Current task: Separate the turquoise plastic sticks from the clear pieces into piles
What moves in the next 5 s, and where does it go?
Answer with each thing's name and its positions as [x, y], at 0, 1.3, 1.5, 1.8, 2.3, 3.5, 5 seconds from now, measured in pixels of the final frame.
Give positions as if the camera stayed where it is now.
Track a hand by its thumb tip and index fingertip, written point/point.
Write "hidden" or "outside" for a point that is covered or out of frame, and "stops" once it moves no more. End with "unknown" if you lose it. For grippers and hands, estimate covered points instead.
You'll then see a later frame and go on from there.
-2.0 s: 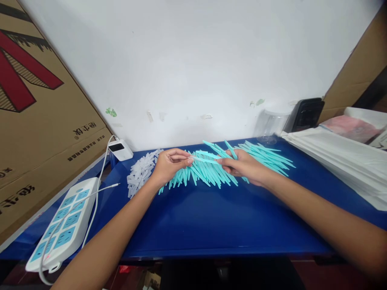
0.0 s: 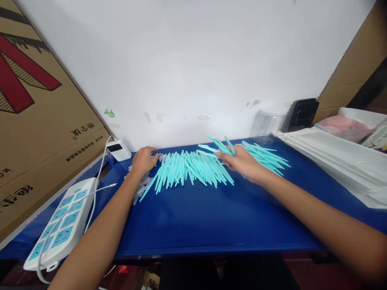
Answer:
bunch of turquoise plastic sticks: [220, 150] [216, 156] [216, 160] [215, 162] [217, 153] [218, 153] [212, 165]
clear plastic cap: hidden [185, 156] [190, 162] [194, 164] hidden hidden hidden
left hand: [158, 154]/[159, 152] [185, 156]/[185, 159] [188, 161]/[187, 165] [192, 162]/[190, 167] [158, 155]/[162, 153] [161, 159]/[160, 159] [187, 156]/[186, 152]
right hand: [214, 152]/[228, 160] [211, 162]/[228, 170] [210, 166]/[226, 173] [208, 168]/[227, 175] [212, 158]/[229, 166] [211, 158]/[230, 166] [208, 171]/[226, 172]

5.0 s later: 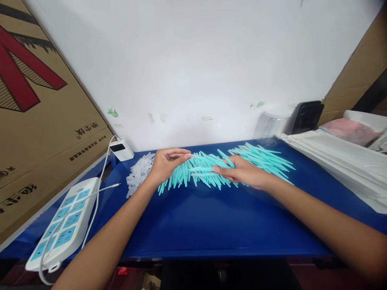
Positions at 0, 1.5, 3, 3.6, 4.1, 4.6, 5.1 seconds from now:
bunch of turquoise plastic sticks: [216, 167] [215, 169] [211, 178] [214, 173] stops
clear plastic cap: hidden [159, 157] [203, 167] hidden hidden hidden hidden
clear plastic cap: hidden hidden hidden hidden hidden [164, 153] [188, 151]
left hand: [192, 157]/[190, 153] [162, 157]/[156, 161] [204, 166]/[202, 171] [170, 149]/[170, 148] [163, 157]/[157, 158] [165, 154]/[163, 157] [186, 155]/[186, 152]
right hand: [212, 173]/[230, 174] [214, 171]/[224, 168] [208, 188]/[223, 189] [212, 166]/[211, 174] [211, 167]/[211, 168] [213, 163]/[211, 170] [212, 165]/[211, 174]

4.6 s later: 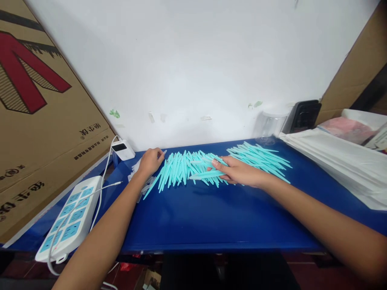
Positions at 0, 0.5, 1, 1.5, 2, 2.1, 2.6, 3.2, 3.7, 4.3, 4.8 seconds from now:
bunch of turquoise plastic sticks: [212, 168] [212, 169] [211, 171] [210, 175] [210, 175] [210, 175] [210, 175] [207, 181] [208, 180] [212, 175] [211, 176]
clear plastic cap: [164, 152] [187, 150] [196, 158] [199, 163] [199, 164] [199, 164] [199, 164] [205, 171] hidden hidden hidden
left hand: [165, 153]/[164, 156] [185, 154]/[184, 151] [192, 162]/[191, 157] [196, 165]/[196, 161] [196, 165]/[196, 162] [195, 165]/[195, 162] [195, 165]/[195, 162] [202, 172]/[200, 164] [198, 165]/[199, 157] [154, 166]/[154, 166] [166, 163]/[164, 163]
right hand: [210, 161]/[209, 168] [209, 163]/[209, 172] [209, 167]/[208, 176] [209, 173]/[209, 180] [210, 174]/[209, 181] [210, 175]/[209, 181] [210, 172]/[209, 182] [206, 187]/[204, 184] [207, 185]/[207, 181] [211, 177]/[216, 175] [212, 176]/[212, 177]

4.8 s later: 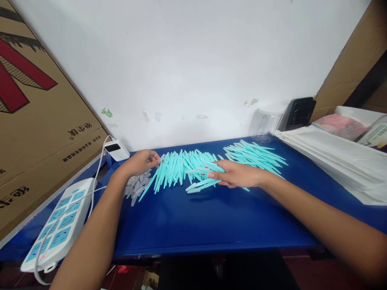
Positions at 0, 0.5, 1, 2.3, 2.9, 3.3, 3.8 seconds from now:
bunch of turquoise plastic sticks: [208, 176] [208, 179] [207, 184] [207, 195] [205, 197] [203, 171] [202, 174]
clear plastic cap: [161, 160] [189, 165] [197, 166] [206, 181] [207, 184] hidden hidden
left hand: [162, 163]/[160, 164] [190, 168]/[185, 173] [195, 165]/[186, 176] [202, 180]/[195, 188] [203, 183]/[197, 191] [186, 154]/[194, 159] [193, 149]/[207, 154]
right hand: [208, 176]/[208, 176] [206, 180]/[204, 166] [206, 186]/[200, 173] [204, 197]/[198, 183] [202, 201]/[198, 189] [205, 172]/[210, 178] [197, 184]/[197, 191]

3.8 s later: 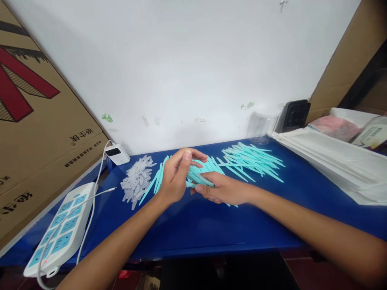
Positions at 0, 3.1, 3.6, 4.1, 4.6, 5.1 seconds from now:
bunch of turquoise plastic sticks: [200, 177] [211, 171] [217, 185] [219, 177] [244, 147] [246, 150]
left hand: [190, 153]/[204, 158] [239, 174]/[235, 179] [243, 195]/[245, 184] [240, 181]/[242, 173] [196, 147]/[199, 144] [171, 152]/[171, 152]
right hand: [195, 187]/[196, 194] [194, 198]/[195, 192] unknown

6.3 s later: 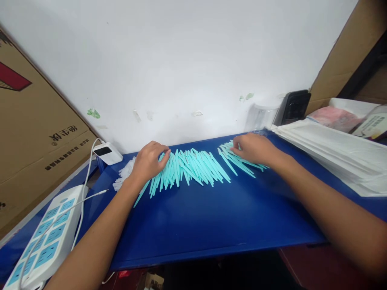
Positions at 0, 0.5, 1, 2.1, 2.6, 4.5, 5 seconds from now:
bunch of turquoise plastic sticks: hidden hidden hidden [230, 159] [227, 152] [207, 150] [207, 152]
left hand: [169, 151]/[170, 153] [169, 152]/[170, 153] [170, 151]/[169, 153] [170, 151]/[169, 154] [166, 150]/[166, 152] [147, 153]/[144, 156] [151, 161]/[147, 164]
right hand: [233, 149]/[238, 150] [246, 164]/[247, 159] [231, 146]/[235, 147] [228, 162]/[239, 164] [231, 156]/[231, 154] [209, 156]/[219, 160] [208, 157]/[219, 162]

